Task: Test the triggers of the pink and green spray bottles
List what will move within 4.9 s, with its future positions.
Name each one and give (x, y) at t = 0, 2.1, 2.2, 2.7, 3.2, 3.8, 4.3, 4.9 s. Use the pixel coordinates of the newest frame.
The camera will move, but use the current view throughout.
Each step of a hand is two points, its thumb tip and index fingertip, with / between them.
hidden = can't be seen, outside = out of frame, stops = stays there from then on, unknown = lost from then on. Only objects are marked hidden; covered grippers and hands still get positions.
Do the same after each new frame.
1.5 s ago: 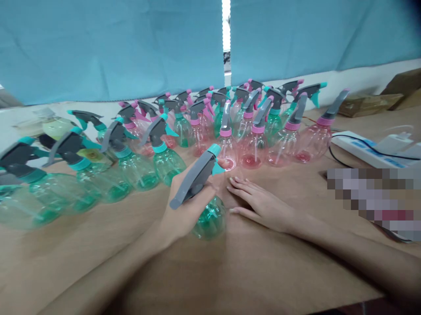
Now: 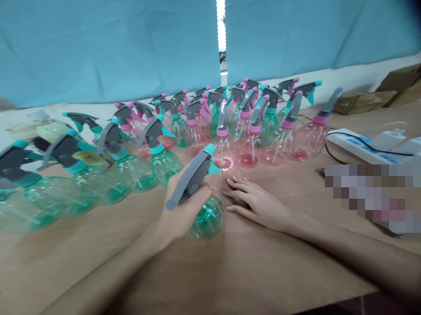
green spray bottle: (203, 205) hidden (203, 205) (203, 205) (203, 206) (203, 206) (203, 207) (198, 215)
right hand: (229, 210)/(223, 195) (230, 209)/(223, 196) (230, 210)/(223, 195) (230, 209)/(223, 195) (230, 209)/(222, 195) (230, 209)/(223, 195) (229, 210)/(223, 196) (225, 228)/(217, 205)

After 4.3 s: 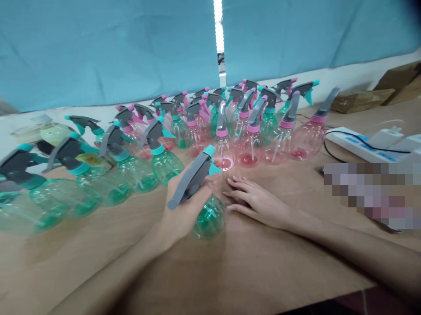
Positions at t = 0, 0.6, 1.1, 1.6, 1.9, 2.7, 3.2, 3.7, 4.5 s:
green spray bottle: (204, 206) (200, 213) (202, 217) (196, 175) (195, 165) (192, 153) stops
pink spray bottle: (223, 146) (223, 146) (223, 146) (223, 146) (223, 146) (223, 146) (220, 146) (235, 178) (219, 197)
left hand: (211, 184)/(206, 188) (209, 187)/(211, 189) (220, 191)/(211, 159) (176, 217)/(176, 202) (175, 219)/(179, 209) (174, 217)/(180, 209) (177, 211)/(181, 212) (227, 180)/(214, 159) (222, 173)/(228, 172)
right hand: (230, 209)/(223, 195) (226, 227)/(217, 205) (189, 245)/(195, 190) (191, 193)/(197, 165) (191, 176)/(201, 159) (222, 156)/(226, 143) (209, 146)/(223, 138) (225, 181)/(240, 166) (224, 228)/(217, 186)

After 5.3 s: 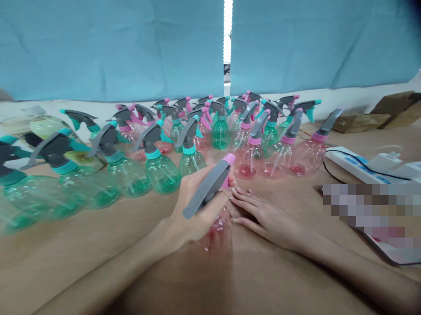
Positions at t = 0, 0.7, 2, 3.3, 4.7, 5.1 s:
pink spray bottle: (212, 219) (215, 216) (220, 214) (217, 217) (222, 215) (221, 216)
left hand: (224, 190)/(234, 190) (226, 190)/(230, 186) (223, 194)/(223, 187) (224, 192)/(227, 188) (224, 189)/(232, 156) (224, 189)/(234, 160)

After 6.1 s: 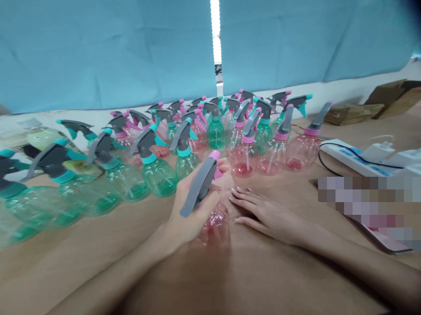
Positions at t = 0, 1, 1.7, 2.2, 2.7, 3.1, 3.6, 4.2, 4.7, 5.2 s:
left hand: (220, 190)/(230, 161) (218, 191)/(221, 191) (216, 186)/(224, 169) (217, 187)/(223, 166) (216, 186)/(223, 161) (217, 185)/(224, 169) (216, 188)/(223, 165) (217, 185)/(219, 183) (216, 187)/(223, 165) (217, 187)/(224, 171)

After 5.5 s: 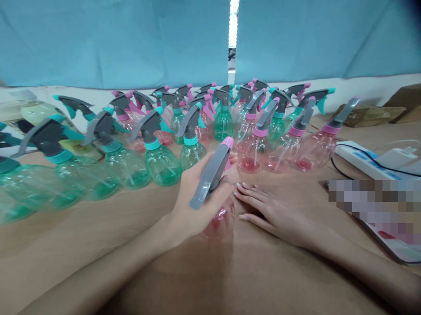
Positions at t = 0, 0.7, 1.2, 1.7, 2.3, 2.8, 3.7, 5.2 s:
pink spray bottle: (215, 207) (212, 210) (216, 210) (215, 210) (217, 210) (216, 213) (211, 223) (223, 151)
left hand: (227, 178)/(233, 167) (232, 184)/(235, 186) (223, 181)/(234, 170) (223, 181)/(230, 174) (222, 181)/(226, 178) (223, 183)/(223, 185) (228, 176)/(232, 168) (204, 224)/(214, 211)

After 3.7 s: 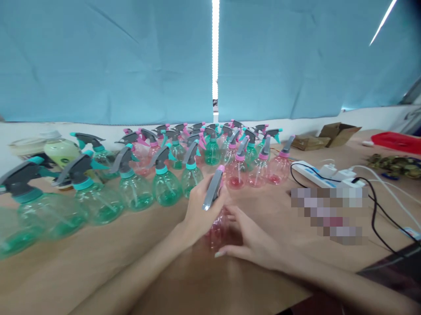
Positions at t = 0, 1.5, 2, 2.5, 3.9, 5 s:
pink spray bottle: (216, 219) (216, 172) stops
pink spray bottle: (237, 168) (237, 168) (237, 168) (237, 167) (236, 221) (225, 209)
left hand: (224, 187)/(226, 183) (206, 234)/(213, 223) (206, 233)/(213, 221) (206, 233)/(212, 222) (245, 201)/(239, 187) (225, 197)/(224, 199)
right hand: (219, 256)/(217, 210) (215, 182)/(221, 163) (237, 177)/(241, 165) (232, 167)/(240, 158) unknown

